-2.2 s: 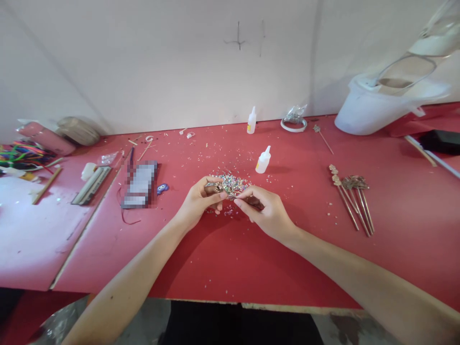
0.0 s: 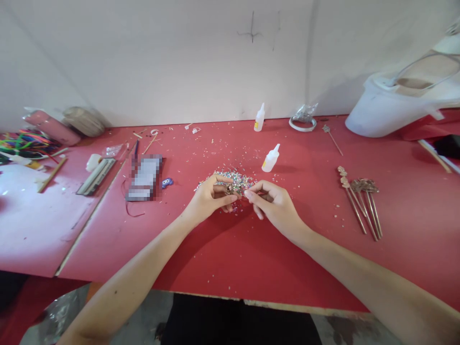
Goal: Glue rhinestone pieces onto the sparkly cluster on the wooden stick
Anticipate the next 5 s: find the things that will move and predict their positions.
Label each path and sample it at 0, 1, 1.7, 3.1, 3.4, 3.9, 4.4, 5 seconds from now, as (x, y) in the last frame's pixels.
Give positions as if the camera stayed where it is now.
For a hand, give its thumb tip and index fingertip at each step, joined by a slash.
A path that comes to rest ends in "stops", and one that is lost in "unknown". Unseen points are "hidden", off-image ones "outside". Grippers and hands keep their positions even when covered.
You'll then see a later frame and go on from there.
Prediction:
left hand: (238, 196)/(231, 183) (235, 203)/(239, 191) (239, 202)/(234, 188) (239, 202)/(235, 191) stops

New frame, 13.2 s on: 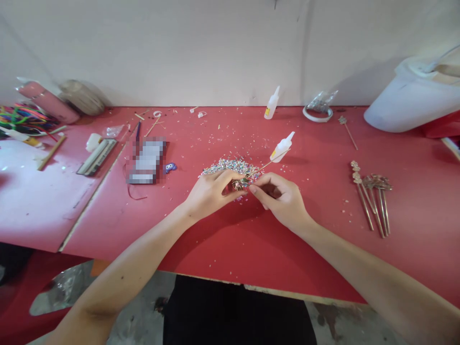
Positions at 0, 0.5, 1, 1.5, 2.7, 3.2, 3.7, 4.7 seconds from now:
hair stick with sparkly rhinestone cluster: (244, 182) (244, 182) (244, 183) (245, 180) (242, 188) (240, 193) (239, 188) (238, 187)
left hand: (245, 192)/(242, 179) (245, 192)/(242, 179) (245, 192)/(242, 179) (247, 191)/(242, 176) (235, 193)/(248, 180) (241, 187)/(247, 179) (239, 180)/(242, 183) (242, 190)/(250, 177)
right hand: (251, 188)/(256, 192) (251, 188)/(257, 193) (251, 188)/(257, 193) (256, 188)/(260, 190) (251, 197)/(251, 196) (248, 202)/(248, 200) (254, 194)/(253, 193) (252, 190)/(254, 194)

